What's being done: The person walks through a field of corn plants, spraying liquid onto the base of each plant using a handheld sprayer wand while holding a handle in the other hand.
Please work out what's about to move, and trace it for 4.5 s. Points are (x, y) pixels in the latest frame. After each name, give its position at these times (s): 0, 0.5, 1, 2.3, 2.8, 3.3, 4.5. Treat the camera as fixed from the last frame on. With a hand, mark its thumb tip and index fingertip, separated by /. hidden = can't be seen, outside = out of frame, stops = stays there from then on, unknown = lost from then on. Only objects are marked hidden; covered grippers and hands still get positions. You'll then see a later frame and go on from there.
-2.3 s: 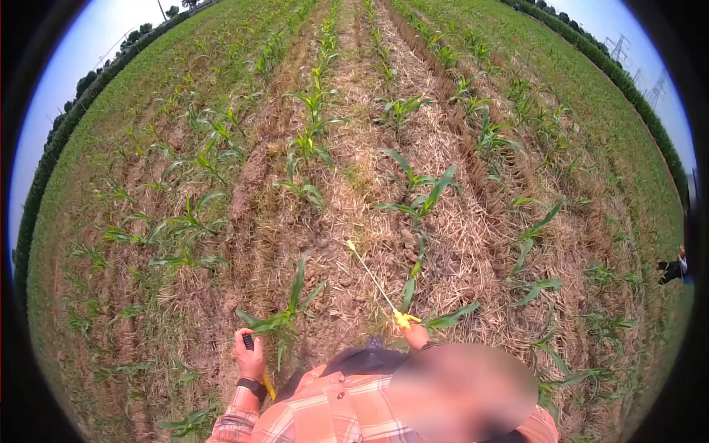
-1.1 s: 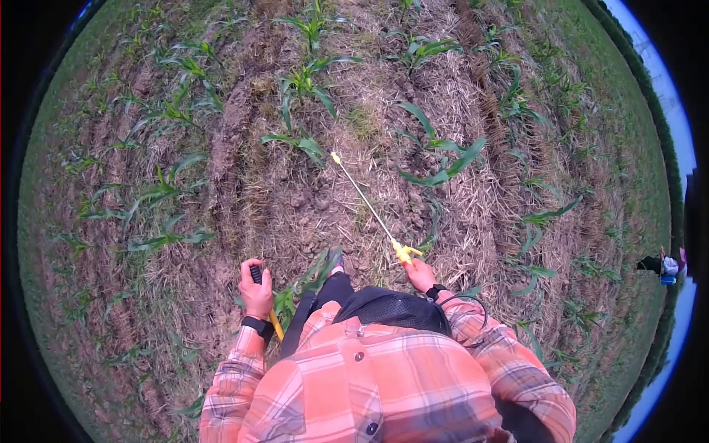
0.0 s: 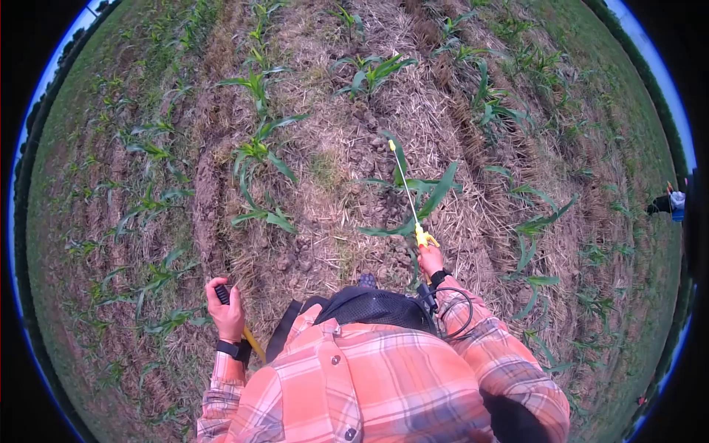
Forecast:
yellow sprayer wand with metal shaft: (411, 202) (398, 175) (280, 156) (370, 68) (285, 57) (290, 44) (311, 11)
yellow pump handle with black grip: (224, 296) (218, 232) (196, 198) (214, 74) (209, 70) (217, 40) (223, 4)
left hand: (233, 289)/(224, 282) (225, 227)/(219, 222) (203, 193)/(198, 189) (218, 73)/(216, 69) (215, 69)/(212, 67) (222, 39)/(219, 37) (230, 3)/(225, 2)
right hand: (421, 244)/(420, 253) (410, 217)/(409, 228) (319, 182)/(327, 189) (375, 90)/(374, 97) (308, 64)/(313, 70) (312, 51)/(317, 57) (320, 17)/(324, 23)

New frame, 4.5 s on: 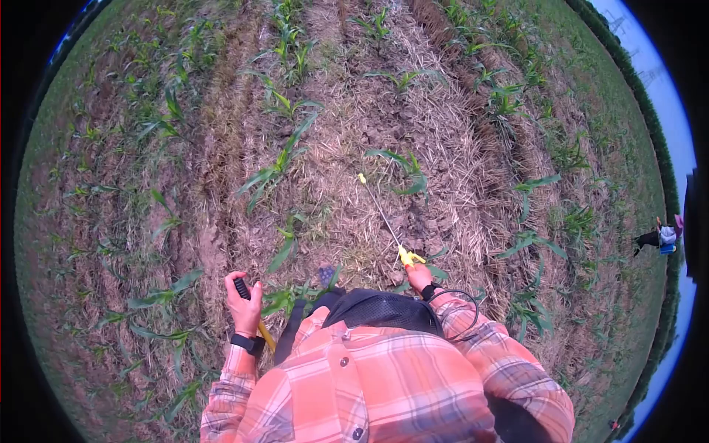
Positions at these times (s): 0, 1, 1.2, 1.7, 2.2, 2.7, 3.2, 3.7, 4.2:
yellow sprayer wand with metal shaft: (388, 224) (407, 148) (434, 139) (408, 109) (327, 77) (368, 56) (417, 48) (359, 27) (324, 17)
yellow pump handle with black grip: (243, 290) (248, 164) (259, 137) (254, 86) (242, 69) (266, 27) (276, 14) outside outside
left hand: (257, 286)/(244, 278) (256, 163)/(251, 156) (267, 138)/(262, 131) (262, 86)/(257, 80) (249, 69)/(245, 64) (273, 28)/(269, 23) (279, 16)/(278, 11) (266, 0)/outside outside
right hand: (406, 266)/(409, 274) (418, 181)/(418, 191) (437, 171)/(435, 178) (414, 137)/(413, 144) (360, 97)/(364, 105) (383, 75)/(383, 82) (416, 65)/(413, 68) (368, 38)/(369, 45) (343, 24)/(348, 30)

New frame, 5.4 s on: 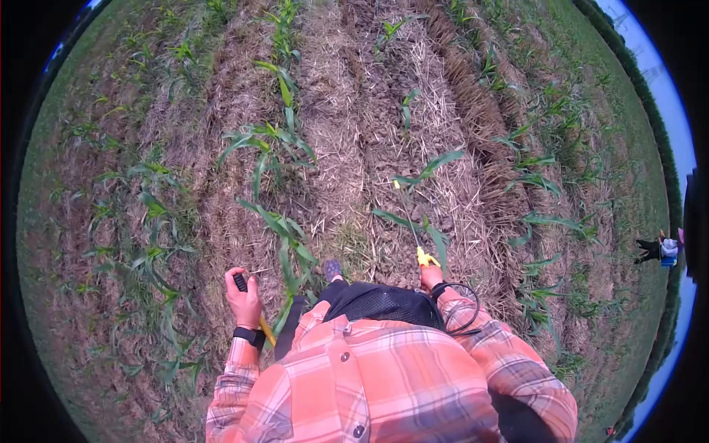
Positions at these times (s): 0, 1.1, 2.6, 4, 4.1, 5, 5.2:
yellow sprayer wand with metal shaft: (412, 227) (411, 143) (354, 64) (315, 19) (320, 18) (398, 3) outside
yellow pump handle with black grip: (241, 284) (261, 134) (251, 46) outside outside outside outside
left hand: (250, 278)/(243, 273) (269, 134)/(264, 126) (256, 46)/(253, 41) outside outside outside outside
right hand: (423, 265)/(423, 274) (423, 180)/(422, 189) (373, 85)/(377, 93) (342, 26)/(346, 31) (343, 25)/(348, 31) (397, 12)/(395, 14) (386, 8)/(384, 10)

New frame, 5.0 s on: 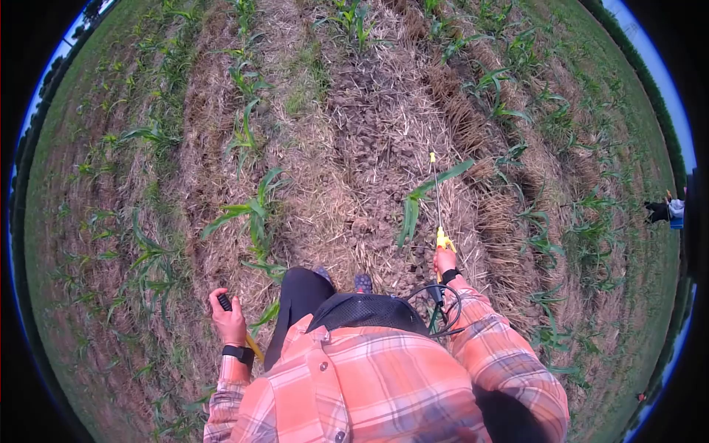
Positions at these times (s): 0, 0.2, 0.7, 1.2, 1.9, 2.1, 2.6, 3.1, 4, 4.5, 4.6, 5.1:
yellow sprayer wand with metal shaft: (439, 207) (415, 197) (284, 183) (307, 146) (408, 89) (385, 87) (272, 80) (286, 49) (329, 18) (262, 10) (258, 10) outside
yellow pump handle with black grip: (225, 302) (212, 276) (180, 233) (175, 181) (192, 113) (197, 102) (185, 82) (194, 56) (212, 18) (203, 15) (203, 14) outside
left hand: (234, 299)/(226, 293) (221, 271)/(213, 265) (187, 229)/(181, 223) (183, 178)/(177, 174) (200, 112)/(195, 107) (204, 102)/(200, 97) (191, 81)/(187, 77) (200, 56)/(197, 53) (217, 17)/(215, 16) (208, 14)/(205, 13) (207, 14)/(205, 12) outside
right hand: (439, 245)/(436, 253) (421, 235)/(418, 245) (322, 212)/(332, 218) (333, 173)/(339, 184) (405, 117)/(401, 124) (385, 115)/(381, 121) (297, 91)/(304, 98) (310, 60)/(314, 65) (333, 29)/(332, 33) (281, 12)/(285, 15) (279, 11)/(283, 15) outside/(317, 0)

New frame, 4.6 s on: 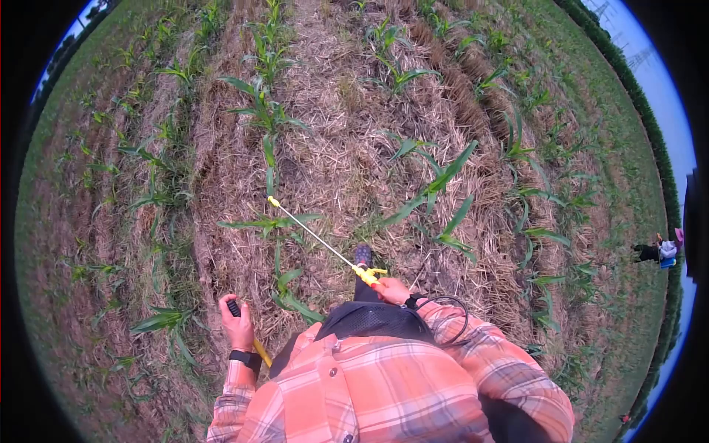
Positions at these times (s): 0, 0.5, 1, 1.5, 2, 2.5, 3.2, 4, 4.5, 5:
yellow sprayer wand with metal shaft: (325, 244) (402, 176) (459, 152) (354, 114) (317, 98) (410, 97) (354, 66) (360, 48) (391, 40) (323, 17)
yellow pump handle with black grip: (234, 309) (246, 225) (243, 174) (221, 149) (229, 98) (263, 51) (248, 44) (261, 12) outside (258, 0)
left hand: (242, 304)/(234, 299) (256, 223)/(249, 215) (253, 174)/(246, 166) (229, 149)/(224, 143) (238, 97)/(233, 92) (268, 54)/(266, 48) (254, 45)/(251, 41) (266, 13)/(264, 10) outside (263, 1)/outside
right hand: (372, 284)/(377, 290) (419, 219)/(419, 227) (459, 190)/(458, 198) (375, 145)/(380, 154) (351, 119)/(354, 128) (421, 120)/(422, 128) (373, 80)/(378, 88) (372, 60)/(374, 66) (395, 50)/(395, 55) (341, 19)/(346, 25)

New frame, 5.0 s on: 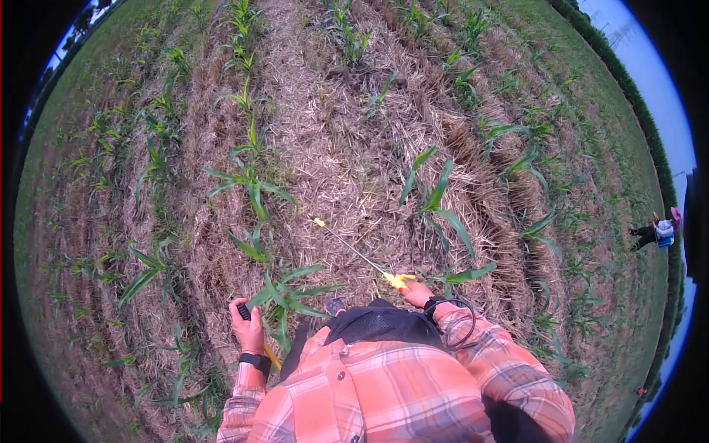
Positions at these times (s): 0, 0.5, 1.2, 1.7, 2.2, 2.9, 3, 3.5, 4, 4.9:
yellow sprayer wand with metal shaft: (361, 256) (350, 218) (430, 145) (326, 128) (289, 111) (395, 68) (397, 64) (326, 59) (276, 51) (348, 25)
yellow pump handle with black grip: (245, 312) (227, 267) (235, 182) (203, 145) (205, 122) (224, 65) (225, 60) (221, 51) (219, 47) (236, 17)
left hand: (254, 309)/(245, 303) (237, 263)/(229, 257) (244, 181)/(238, 173) (211, 144)/(206, 138) (214, 122)/(209, 117) (230, 65)/(227, 61) (232, 61)/(228, 57) (228, 52)/(225, 49) (223, 48)/(221, 44) (240, 18)/(238, 15)
right hand: (399, 287)/(405, 290) (386, 250)/(390, 258) (434, 176)/(432, 185) (350, 154)/(357, 163) (321, 129)/(327, 136) (408, 85)/(412, 91) (407, 81)/(411, 87) (342, 69)/(349, 75) (302, 54)/(308, 60) (352, 36)/(352, 41)

